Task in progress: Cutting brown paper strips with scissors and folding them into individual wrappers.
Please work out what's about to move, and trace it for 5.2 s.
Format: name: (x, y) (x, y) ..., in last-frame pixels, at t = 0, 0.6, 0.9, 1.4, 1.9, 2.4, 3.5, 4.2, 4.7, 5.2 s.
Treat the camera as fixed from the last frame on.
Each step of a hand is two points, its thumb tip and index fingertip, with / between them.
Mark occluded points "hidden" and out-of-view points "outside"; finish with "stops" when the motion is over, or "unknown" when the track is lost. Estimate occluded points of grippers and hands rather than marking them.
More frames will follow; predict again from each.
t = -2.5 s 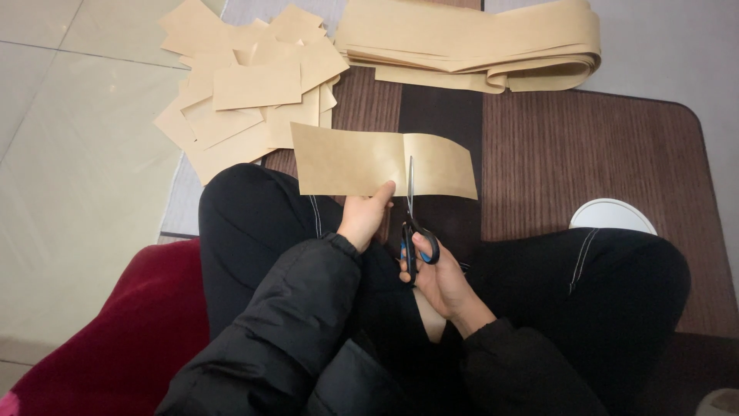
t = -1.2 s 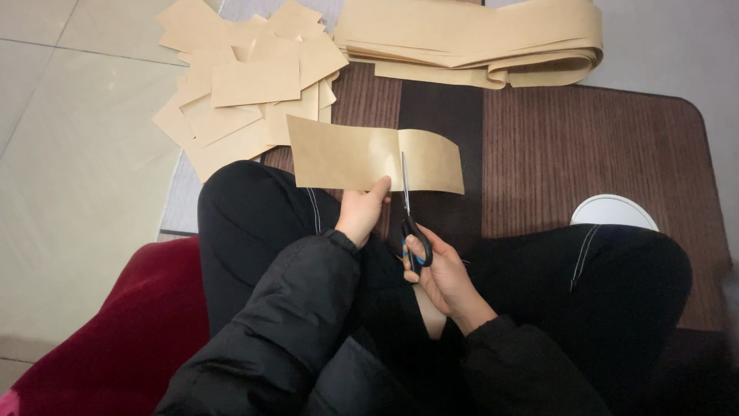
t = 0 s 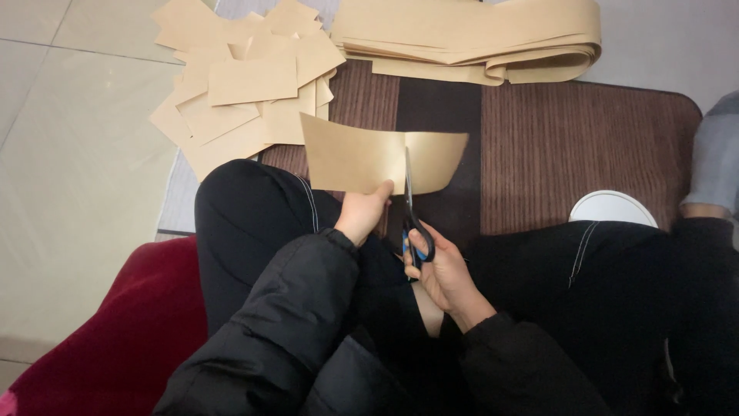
scissors with black and blue handles: (411, 217) (413, 216) (412, 216) (415, 214) (415, 213) (416, 216) (385, 244) (374, 237) (387, 235) (452, 168)
short creased brown paper piece: (381, 159) (387, 162) (387, 162) (391, 166) (392, 166) (381, 166) (423, 211) (420, 124) (269, 70) (268, 48)
left hand: (395, 181)/(383, 177) (404, 193)/(393, 185) (403, 192)/(389, 182) (405, 196)/(391, 186) (402, 196)/(393, 191) (400, 195)/(395, 189) (382, 203)/(383, 194) (379, 125)/(374, 138) (272, 93)/(247, 107) (352, 131)/(346, 121)
right hand: (408, 233)/(403, 221) (409, 231)/(404, 221) (407, 233)/(404, 219) (410, 230)/(406, 219) (413, 228)/(406, 220) (411, 230)/(407, 222) (373, 257)/(385, 236) (368, 262)/(380, 241) (381, 251)/(394, 237) (457, 198)/(465, 174)

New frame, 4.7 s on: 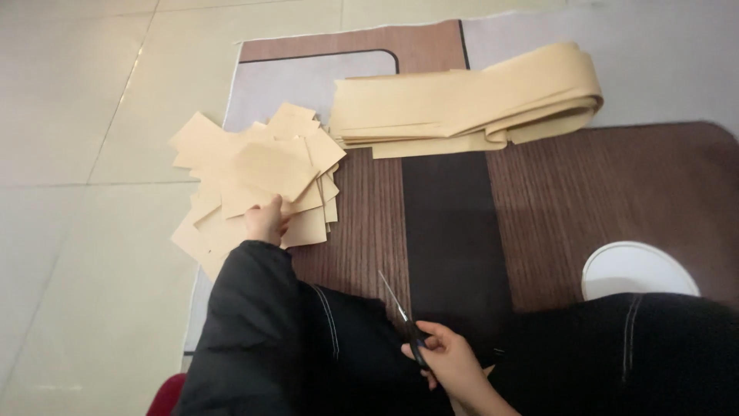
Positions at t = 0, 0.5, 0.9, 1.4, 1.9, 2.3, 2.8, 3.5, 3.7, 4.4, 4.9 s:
scissors with black and blue handles: (409, 326) (465, 243) (494, 236) (502, 245) stops
short creased brown paper piece: (273, 173) (273, 158) stops
long brown paper strip: (462, 98) (462, 98) (462, 98) (462, 98) (443, 99) (461, 53) outside (476, 334) (487, 341) (450, 322) (443, 343)
left hand: (277, 195)/(257, 208) (357, 221)/(351, 209) (377, 218)/(377, 208) (402, 200)/(410, 193) (413, 196)/(422, 184) (407, 184)/(411, 171) (402, 231)/(408, 227) (458, 318)/(479, 298) (447, 331)/(462, 289) (413, 295)/(438, 288) (440, 270)/(437, 274)
right hand: (404, 348)/(416, 324) (475, 274)/(480, 246) (501, 233)/(501, 231) (436, 143)/(437, 141) (400, 124)/(392, 114) (446, 42)/(451, 43) outside outside/(463, 384) (547, 350)/(537, 339) (467, 291)/(460, 281) (465, 272)/(460, 270)

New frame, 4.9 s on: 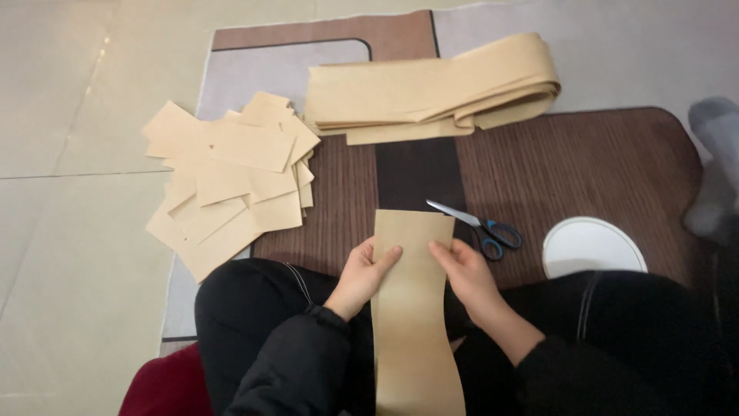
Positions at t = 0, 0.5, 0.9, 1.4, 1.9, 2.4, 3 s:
long brown paper strip: (413, 312) (417, 318) (421, 319) (421, 321) (420, 321) (418, 322) (464, 278)
left hand: (407, 242)/(405, 247) (405, 240)/(412, 250) (404, 239)/(415, 254) (401, 239)/(412, 257) (399, 242)/(410, 260) (401, 245)/(413, 260) (441, 297)/(438, 304)
right hand: (431, 243)/(428, 243) (429, 242)/(429, 249) (432, 238)/(428, 247) (433, 239)/(430, 244) (431, 238)/(428, 245) (447, 217)/(458, 198) (530, 176)/(527, 175)

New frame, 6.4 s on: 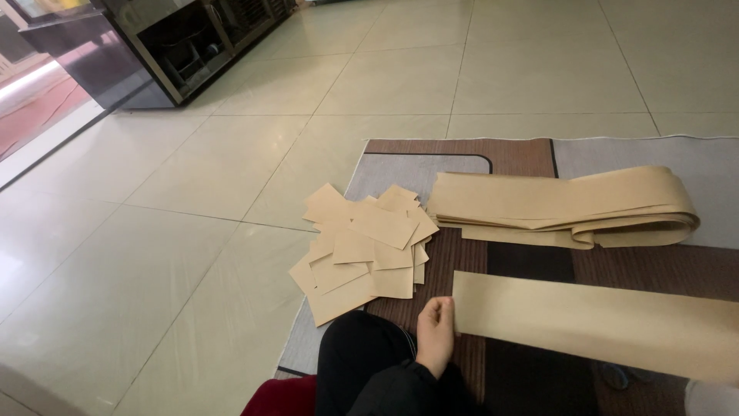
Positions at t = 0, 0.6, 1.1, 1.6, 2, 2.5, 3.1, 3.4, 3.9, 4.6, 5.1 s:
long brown paper strip: (595, 325) (601, 327) (580, 340) (581, 346) (597, 332) (536, 285) (516, 319) (513, 309) (523, 315) (526, 320) (538, 325)
left hand: (449, 300)/(457, 307) (453, 301)/(442, 330) (445, 308)/(447, 312) (459, 323)/(452, 304) (453, 320)/(450, 298) (459, 303)/(464, 305) (461, 304)/(464, 298) (488, 327)/(486, 324) (499, 339)/(495, 338) (501, 342)/(499, 342) (478, 327)/(486, 324)

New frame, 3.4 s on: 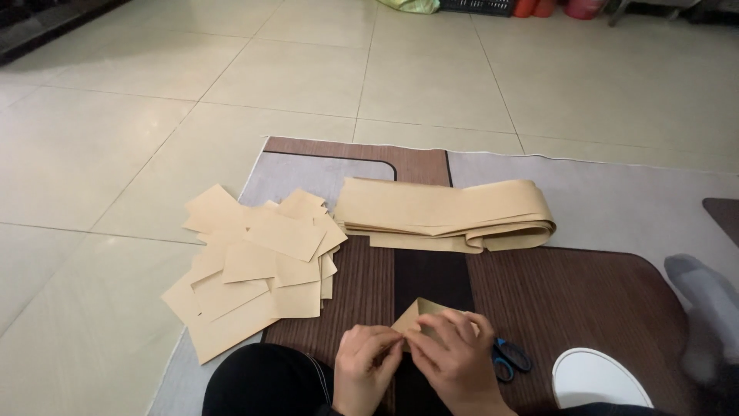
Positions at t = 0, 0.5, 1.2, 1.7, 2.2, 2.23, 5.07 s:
long brown paper strip: (425, 320) (434, 326) (436, 330) (447, 334) (447, 330) (445, 332) hidden
left hand: (401, 341)/(399, 339) (413, 354)/(409, 354) (415, 356)/(413, 357) (391, 343)/(400, 338) (410, 354)/(406, 337) (408, 352)/(406, 339) unknown
right hand: (411, 335)/(409, 337) (424, 350)/(423, 353) (421, 357)/(423, 360) (455, 344)/(455, 335) (464, 339)/(465, 341) (462, 340)/(464, 342) (619, 335)/(621, 322)

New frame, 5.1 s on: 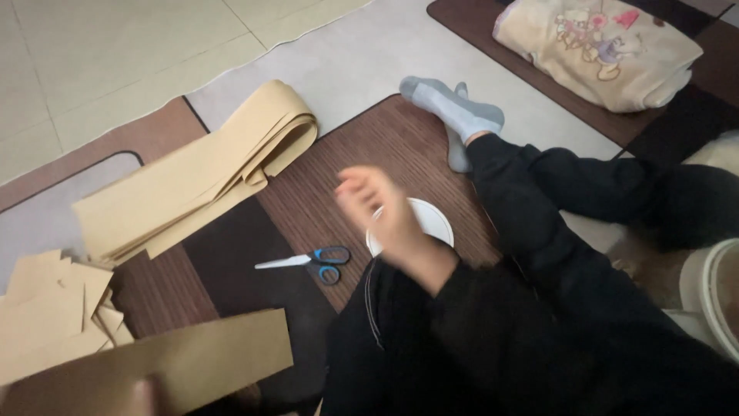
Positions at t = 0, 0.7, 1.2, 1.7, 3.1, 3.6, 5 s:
scissors with black and blue handles: (309, 260) (309, 260) (309, 260) (309, 260) (309, 260) (345, 261) (278, 389)
long brown paper strip: hidden hidden (188, 351) (233, 309) (226, 271) (207, 315) (202, 321)
round white lid: (418, 229) (442, 216) (472, 263) stops
right hand: (343, 203)/(344, 189) (390, 249)/(395, 244) (284, 311)/(298, 328) (294, 298)/(292, 304) (317, 217)/(321, 222) (327, 298)/(318, 271) outside/(273, 402)

